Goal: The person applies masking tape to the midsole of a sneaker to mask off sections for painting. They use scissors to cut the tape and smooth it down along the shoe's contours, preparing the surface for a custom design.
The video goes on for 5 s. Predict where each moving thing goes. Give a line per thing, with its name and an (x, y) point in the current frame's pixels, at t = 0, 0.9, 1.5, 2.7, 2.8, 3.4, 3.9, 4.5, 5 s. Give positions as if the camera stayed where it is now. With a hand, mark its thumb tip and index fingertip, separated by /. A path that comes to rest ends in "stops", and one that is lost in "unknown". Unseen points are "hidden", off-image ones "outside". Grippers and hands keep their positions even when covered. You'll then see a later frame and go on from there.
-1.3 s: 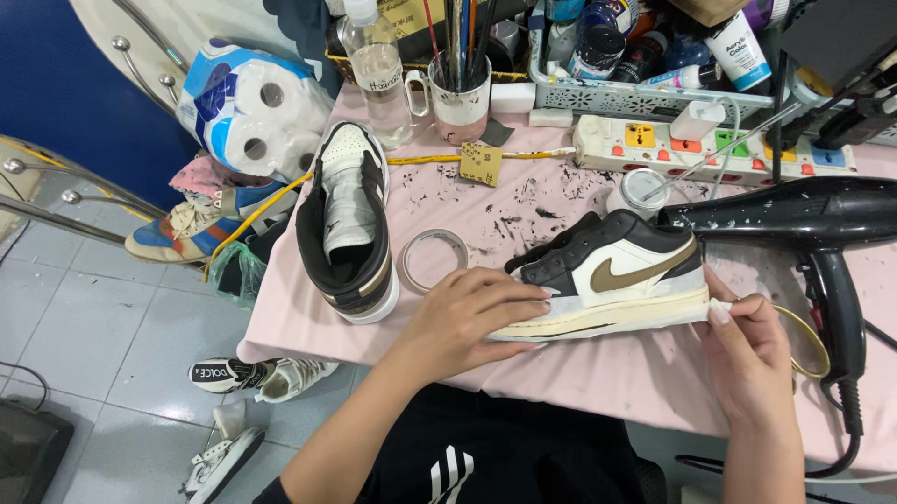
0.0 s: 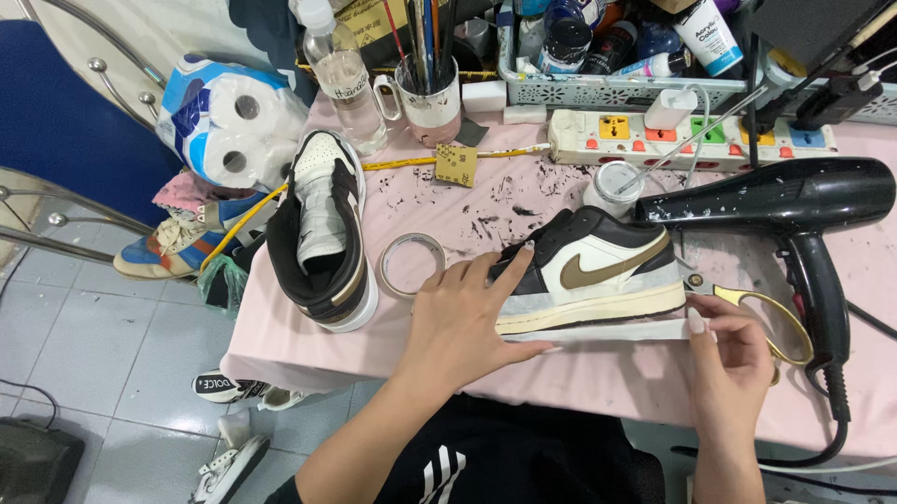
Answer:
black and white sneaker with brown swoosh and cream midsole: (583, 277) (569, 268) (560, 264) (563, 267) stops
strip of white masking tape: (611, 332) (571, 333) (583, 311) (598, 324) (599, 324) (596, 326) (618, 322) (624, 322) (617, 319)
left hand: (548, 352)/(523, 248) (525, 303)/(502, 243) (521, 299)/(494, 239) (526, 326)/(503, 246) (526, 326)/(503, 247) (528, 330)/(503, 247) (527, 331)/(508, 248) (537, 334)/(514, 245) (542, 314)/(523, 238)
right hand: (699, 322)/(723, 325) (595, 347)/(584, 332) (701, 318)/(694, 319) (567, 325)/(560, 314) (569, 327)/(562, 316) (572, 321)/(563, 318) (609, 313)/(613, 313) (610, 325)/(612, 316) (606, 322)/(612, 327)

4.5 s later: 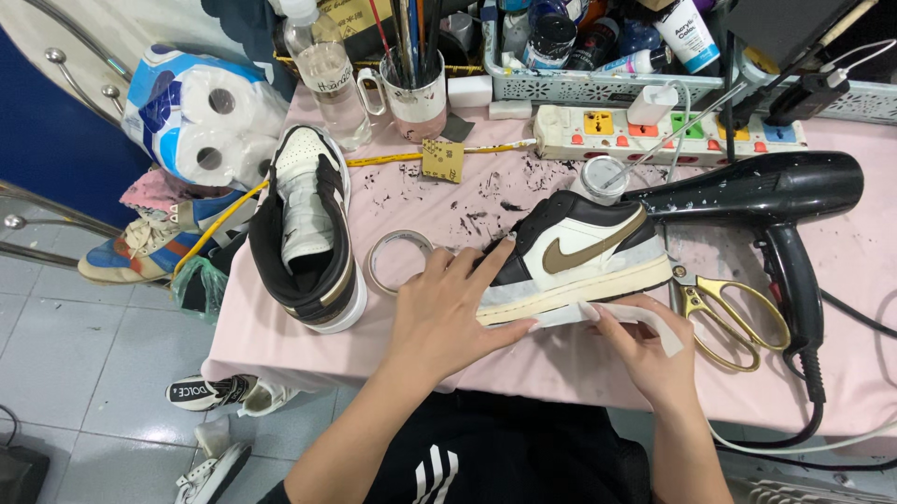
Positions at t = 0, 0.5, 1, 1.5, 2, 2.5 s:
left hand: (531, 327)/(505, 238) (534, 306)/(514, 231) (564, 298)/(520, 247) (571, 310)/(522, 243) stops

